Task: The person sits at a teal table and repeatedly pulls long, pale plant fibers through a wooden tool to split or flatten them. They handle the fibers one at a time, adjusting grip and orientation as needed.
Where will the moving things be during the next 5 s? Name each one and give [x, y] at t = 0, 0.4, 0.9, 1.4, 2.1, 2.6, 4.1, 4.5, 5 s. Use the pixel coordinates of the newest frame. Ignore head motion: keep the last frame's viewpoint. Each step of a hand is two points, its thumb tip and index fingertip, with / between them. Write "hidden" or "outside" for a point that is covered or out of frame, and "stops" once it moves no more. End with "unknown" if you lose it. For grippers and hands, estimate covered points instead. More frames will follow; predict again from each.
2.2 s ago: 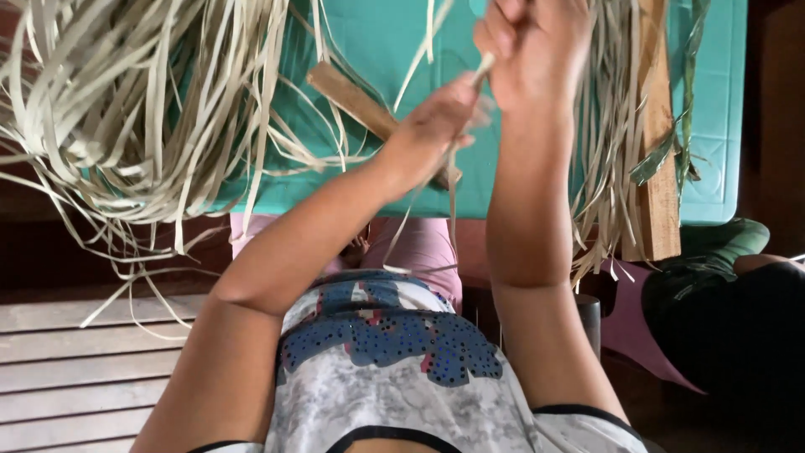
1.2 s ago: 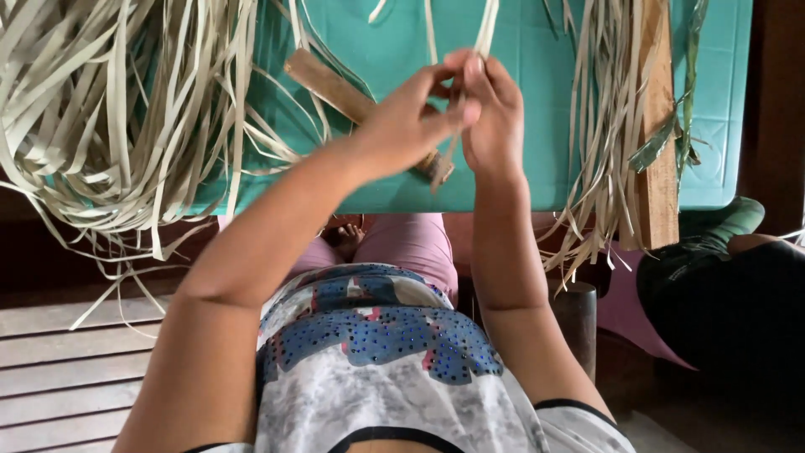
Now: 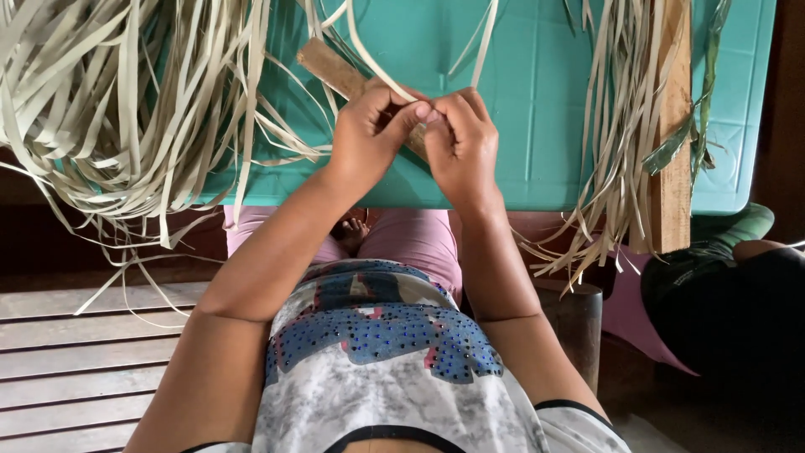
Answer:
long pale fiber strip: [396, 88] [396, 90] [401, 90] [397, 92] [466, 72] [441, 89] [463, 75] [630, 7] [595, 72]
left hand: [423, 106]/[426, 108] [419, 111]/[409, 120] [420, 110]/[416, 118] [431, 119]/[425, 125] [403, 125]/[400, 125] [410, 143]/[404, 154] [466, 106]/[483, 115] [461, 173]/[479, 162] [299, 54]/[294, 31]
right hand: [434, 110]/[433, 126] [428, 121]/[432, 135] [435, 126]/[438, 137] [439, 129]/[446, 142] [431, 120]/[429, 118] [424, 143]/[428, 163] outside/[446, 5] outside [600, 65]/[604, 55]

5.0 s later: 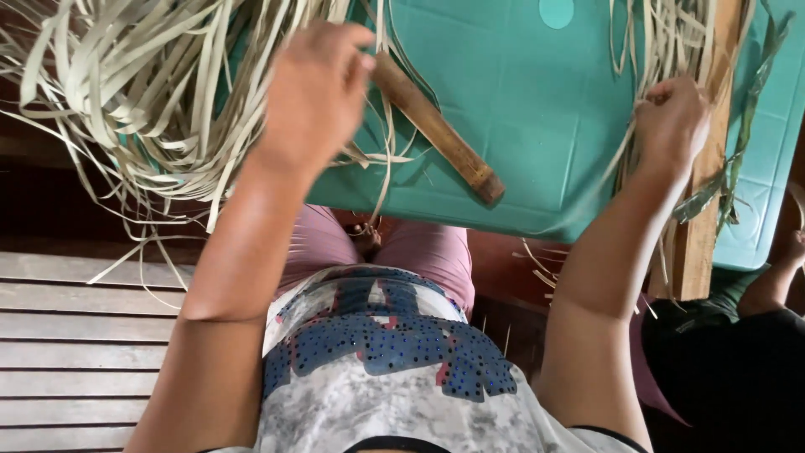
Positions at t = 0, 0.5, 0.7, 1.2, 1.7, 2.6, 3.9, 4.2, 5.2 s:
flat wooden scraping tool: [435, 130] [435, 130] [435, 130] [435, 130] [435, 130] [435, 130] [435, 130] [435, 130] [485, 81]
long pale fiber strip: [639, 113] [618, 140] [618, 140] hidden hidden hidden hidden hidden hidden
long pale fiber strip: hidden hidden [326, 62] [365, 53] [445, 65] [507, 37] [476, 58] [482, 68] [512, 75]
left hand: [368, 59]/[368, 37] [286, 14]/[300, 26] [322, 20]/[324, 20] [337, 14]/[354, 59] [428, 125]/[430, 124] [448, 110]/[448, 121] [351, 59]/[360, 69] [387, 49]/[380, 71] [450, 98]/[447, 97]
right hand: [643, 106]/[649, 98] [380, 142]/[380, 136] [368, 89]/[360, 86] [362, 105]/[351, 113] [447, 78]/[422, 87] [516, 55]/[490, 44] [600, 55]/[585, 52] [556, 60]/[516, 55] [457, 110]/[459, 114]

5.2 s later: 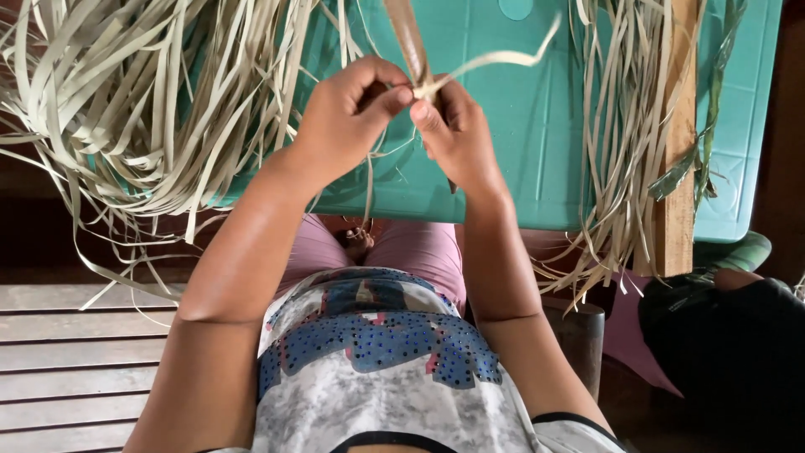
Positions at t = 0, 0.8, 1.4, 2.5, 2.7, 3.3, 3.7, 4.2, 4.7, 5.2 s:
flat wooden scraping tool: [420, 73] [506, 87] [421, 83] [405, 100] [405, 100] [405, 100] [405, 100] [405, 100] [437, 90] [449, 107]
long pale fiber strip: [465, 68] [419, 42] [423, 48] [448, 107] [447, 108] [473, 145] [476, 122] [429, 103] [429, 82] [425, 99]
left hand: [408, 95]/[405, 95] outside/[263, 21] [400, 72]/[408, 74] [424, 127]/[426, 130] [426, 125]/[427, 130] [421, 149]/[427, 155] [445, 183]/[455, 198] [410, 150]/[422, 164] [404, 104]/[398, 119] [354, 37]/[355, 52]
right hand: [414, 106]/[421, 110] [531, 72]/[489, 104] [408, 109]/[433, 58] [465, 43]/[451, 57] [466, 41]/[457, 58] [502, 27]/[495, 16] outside [451, 54]/[438, 66] [416, 109]/[433, 107] [467, 109]/[437, 145]

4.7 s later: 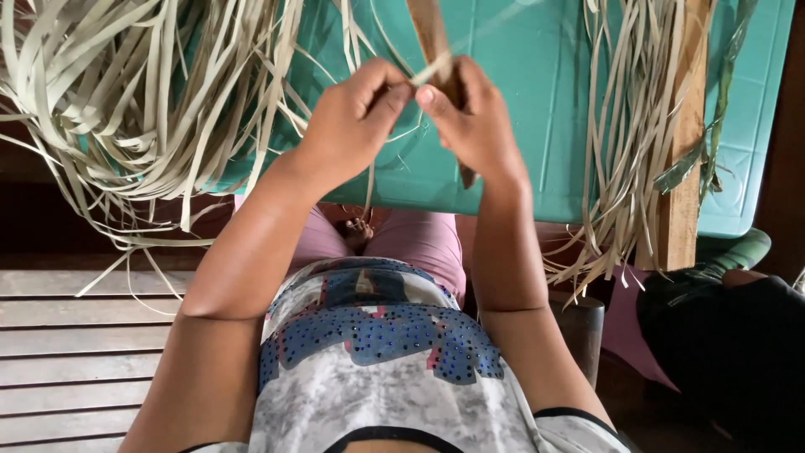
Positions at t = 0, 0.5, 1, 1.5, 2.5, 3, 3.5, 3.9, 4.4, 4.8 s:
flat wooden scraping tool: [441, 76] [454, 92] [422, 101] [437, 77] [474, 75] [426, 86] [416, 89] [414, 87] [437, 79] [433, 84]
long pale fiber strip: [433, 68] [428, 85] [454, 22] [465, 48] [492, 63] [460, 57] [468, 60] [456, 57] [458, 69] [461, 69]
left hand: [406, 91]/[400, 106] [355, 20]/[356, 36] [436, 43]/[431, 49] [408, 97]/[410, 107] [418, 112]/[409, 142] [399, 111]/[385, 141] [392, 107]/[387, 137] [397, 115]/[381, 144] [393, 114]/[375, 141] [392, 117]/[383, 143]
right hand: [419, 96]/[436, 94] [472, 96]/[439, 134] [433, 91]/[396, 97] [441, 62]/[413, 78] [450, 60]/[452, 94] [432, 62]/[414, 108] [431, 80]/[424, 112] [421, 78]/[412, 126] [445, 70]/[438, 107] [429, 83]/[424, 112]

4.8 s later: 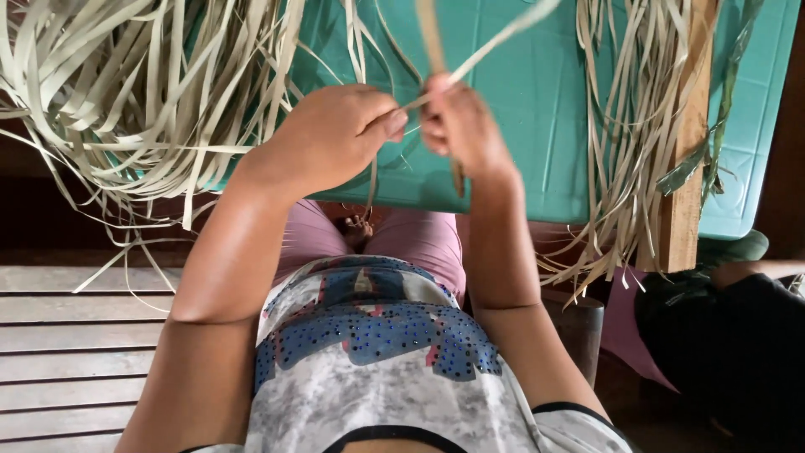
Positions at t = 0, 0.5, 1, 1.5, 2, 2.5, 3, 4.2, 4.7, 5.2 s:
flat wooden scraping tool: [440, 81] [486, 70] [520, 81] [516, 71] [545, 81] [431, 117] [505, 86] [500, 80] [439, 121] [457, 89]
long pale fiber strip: [468, 65] [435, 91] [439, 79] [431, 82] [445, 68] [426, 73] [460, 28] [451, 61] [402, 89] [401, 75]
left hand: [397, 114]/[387, 140] [383, 118]/[381, 141] [360, 92]/[370, 113] [376, 105]/[373, 129] [320, 69]/[345, 83] [406, 18]/[422, 22] [396, 20]/[420, 16] [393, 48]/[440, 32] [379, 7]/[399, 25] [433, 80]/[450, 95]
right hand: [434, 79]/[429, 109] [469, 74]/[461, 98] [504, 62]/[486, 87] [511, 56]/[481, 82] [564, 58]/[508, 83] [404, 82]/[409, 82] [555, 55]/[474, 78] [496, 83]/[471, 102] [426, 158]/[428, 173] [452, 112]/[429, 87]

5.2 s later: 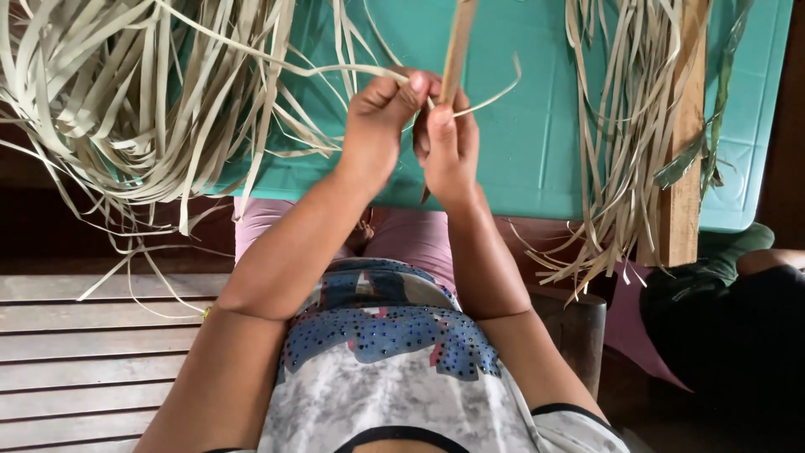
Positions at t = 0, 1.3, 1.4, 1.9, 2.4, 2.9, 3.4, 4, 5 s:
flat wooden scraping tool: [449, 88] [444, 88] [436, 86] [411, 78] [479, 61] [417, 82] [416, 70] stops
long pale fiber strip: [392, 76] [368, 54] [369, 54] [433, 77] [346, 125] [394, 77] [378, 65] [444, 79] [403, 70]
left hand: [424, 79]/[442, 93] [390, 56]/[411, 39] [394, 58]/[413, 40] [400, 77]/[397, 79] [422, 169]/[419, 177] [429, 127]/[427, 146] [304, 2]/[332, 45] [439, 142]/[443, 156] [401, 13]/[442, 28]
right hand: [444, 110]/[421, 87] [452, 100]/[437, 84] [457, 99]/[417, 92] [419, 103]/[417, 65] [477, 39]/[494, 2] [436, 72]/[414, 55] [504, 72]/[486, 80] [458, 73]/[428, 59] [410, 96]/[413, 85]

